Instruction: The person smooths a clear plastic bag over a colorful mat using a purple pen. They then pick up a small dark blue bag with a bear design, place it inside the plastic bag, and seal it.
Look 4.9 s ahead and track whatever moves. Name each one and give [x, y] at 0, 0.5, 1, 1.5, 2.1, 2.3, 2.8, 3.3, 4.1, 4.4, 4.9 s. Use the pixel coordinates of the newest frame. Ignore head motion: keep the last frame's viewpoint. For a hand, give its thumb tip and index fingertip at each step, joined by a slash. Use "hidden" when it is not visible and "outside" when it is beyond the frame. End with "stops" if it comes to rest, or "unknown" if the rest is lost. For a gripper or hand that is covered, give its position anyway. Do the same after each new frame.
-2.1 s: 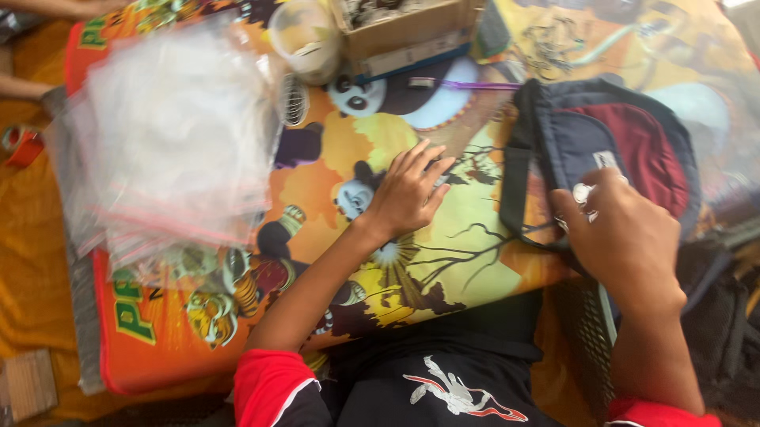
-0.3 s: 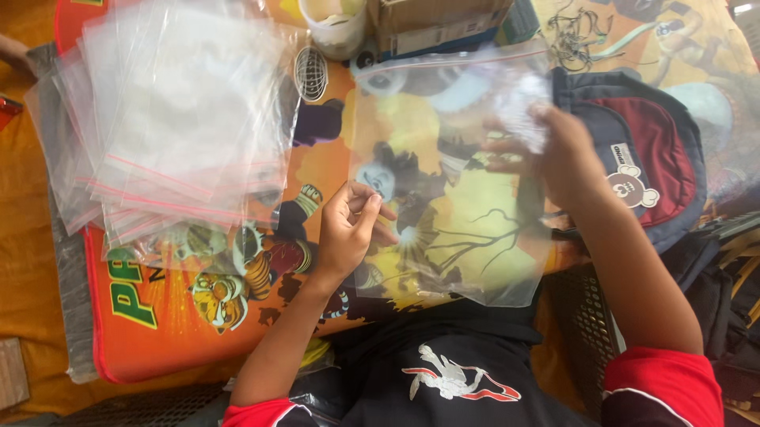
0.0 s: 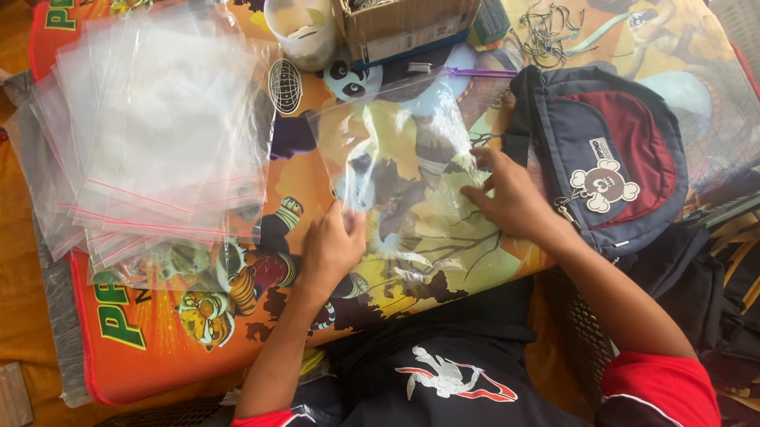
purple toothbrush: [465, 71] [465, 71] [465, 71] [465, 71] [460, 55] [451, 70] [430, 280] [478, 269] [429, 237] [405, 300] [397, 251]
left hand: [360, 216]/[342, 216] [388, 194]/[372, 155] [387, 191]/[371, 153] [369, 189]/[370, 156] [359, 195]/[358, 157] [358, 188]/[348, 156] [350, 187]/[346, 157] [381, 214]/[366, 164] [354, 219]/[359, 199] [351, 221]/[357, 201] [358, 254]/[355, 189]
right hand: [468, 191]/[480, 148] [462, 200]/[447, 172] unknown

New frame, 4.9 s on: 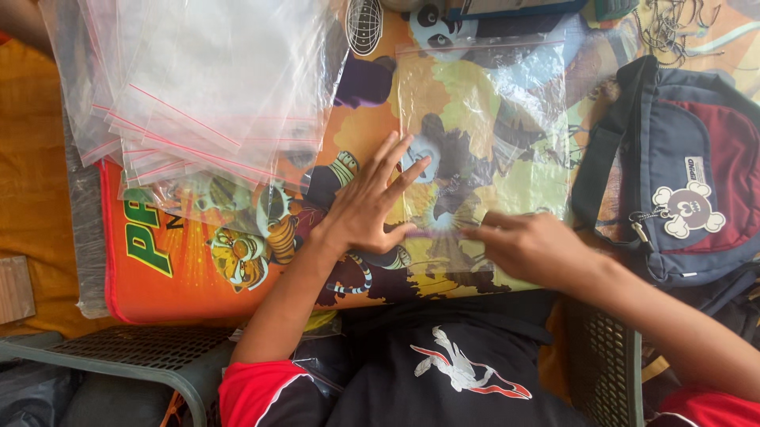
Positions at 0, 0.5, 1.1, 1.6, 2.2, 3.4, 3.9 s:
purple toothbrush: [461, 234] [449, 61] [463, 127] [482, 132] [583, 93] [518, 207] [589, 230]
left hand: [410, 226]/[428, 158] [422, 232]/[430, 175] [417, 208]/[422, 168] [416, 203]/[421, 167] [431, 175]/[428, 147] stops
right hand: [488, 238]/[464, 238] [466, 69]/[447, 67] [480, 124]/[466, 123] [496, 139]/[479, 136] [580, 118]/[574, 103] [531, 224]/[517, 210] [575, 257]/[572, 235]

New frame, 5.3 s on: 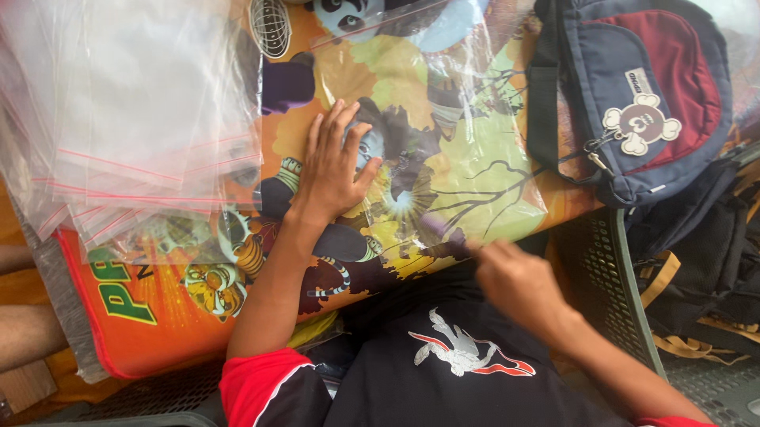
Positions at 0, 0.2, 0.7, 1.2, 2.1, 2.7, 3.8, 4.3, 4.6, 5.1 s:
purple toothbrush: [469, 247] [463, 230] [411, 269] [423, 199] [396, 88] [485, 33] [502, 40] [499, 95] [510, 116] [480, 197]
left hand: [379, 160]/[369, 129] [376, 159]/[366, 130] [373, 155]/[366, 128] [362, 165]/[365, 128] [378, 187]/[364, 132] [372, 182]/[363, 134] [375, 184]/[368, 137] stops
right hand: [487, 266]/[470, 243] [482, 256]/[465, 234] [438, 270]/[415, 260] [449, 209]/[424, 207] [417, 87]/[406, 82] [490, 69]/[481, 50] [507, 71]/[498, 54] [504, 131]/[497, 102] [512, 156]/[507, 120] [504, 222]/[490, 189]

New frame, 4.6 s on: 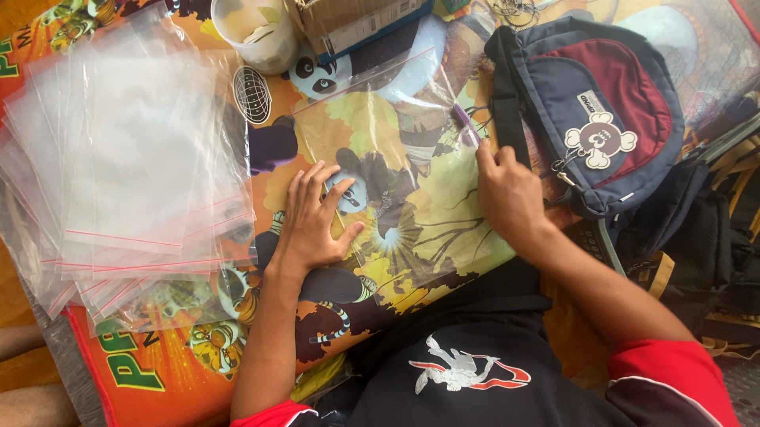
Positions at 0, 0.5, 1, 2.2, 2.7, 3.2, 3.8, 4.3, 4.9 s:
purple toothbrush: [481, 146] [466, 224] [543, 217] [511, 272] [470, 292] [461, 230] [428, 251] [431, 192] [400, 133]
right hand: [489, 181]/[478, 150] [492, 244]/[473, 215] [545, 248]/[534, 225] [527, 296]/[513, 274] [495, 303]/[478, 289] [475, 263]/[460, 244] [453, 254]/[434, 248] [450, 194]/[425, 186] [426, 136]/[399, 125]

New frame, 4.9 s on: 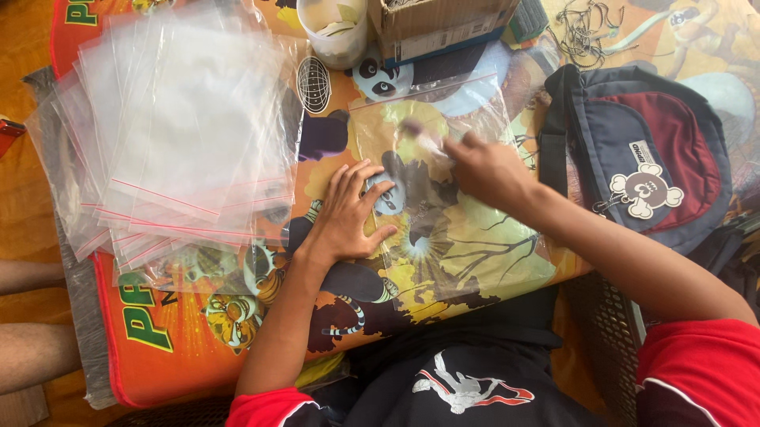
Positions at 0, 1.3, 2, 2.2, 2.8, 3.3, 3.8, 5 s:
purple toothbrush: [449, 148] [428, 121] [412, 187] [434, 257] [503, 275] [565, 277] [507, 160] [557, 158]
left hand: [400, 230]/[393, 186] [398, 218]/[374, 177] [383, 205]/[363, 151] [388, 205]/[372, 154] [409, 233]/[404, 177] [411, 232]/[405, 177] [410, 234]/[403, 179] [419, 227]/[424, 228]
right hand: [473, 156]/[449, 141] [445, 136]/[432, 127] [435, 204]/[410, 189] [457, 271]/[434, 263] [522, 300]/[505, 281] [568, 309]/[557, 282] [513, 189]/[511, 170] [571, 177]/[563, 153]

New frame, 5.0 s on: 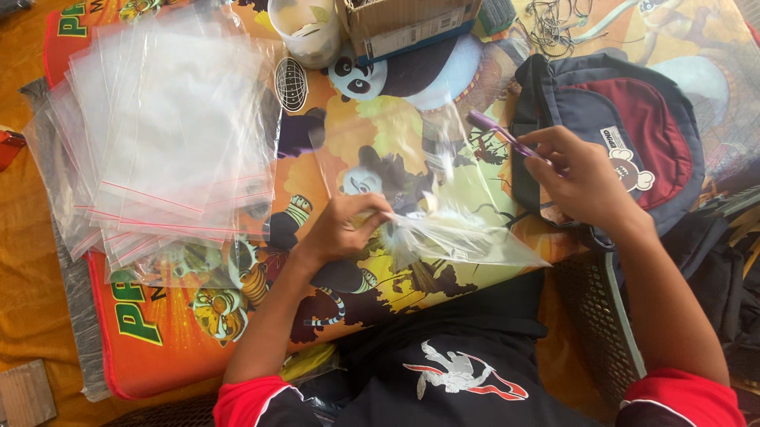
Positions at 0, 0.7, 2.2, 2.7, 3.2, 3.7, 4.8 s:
clear plastic zip bag: [416, 190] [415, 166] [400, 168] stops
purple toothbrush: [519, 145] [561, 140] [396, 254] [348, 111] [400, 102] [396, 99] [432, 161]
left hand: [387, 216]/[392, 217] [330, 131]/[336, 140] [345, 201]/[349, 171] [367, 245]/[352, 172] [361, 230]/[357, 179] [361, 233]/[358, 183] [363, 233]/[360, 186]
right hand: [533, 162]/[525, 140] [576, 169]/[569, 151] [419, 251]/[401, 255] [356, 120]/[353, 116] [408, 124]/[396, 116] [403, 123]/[391, 110] [454, 177]/[437, 163]

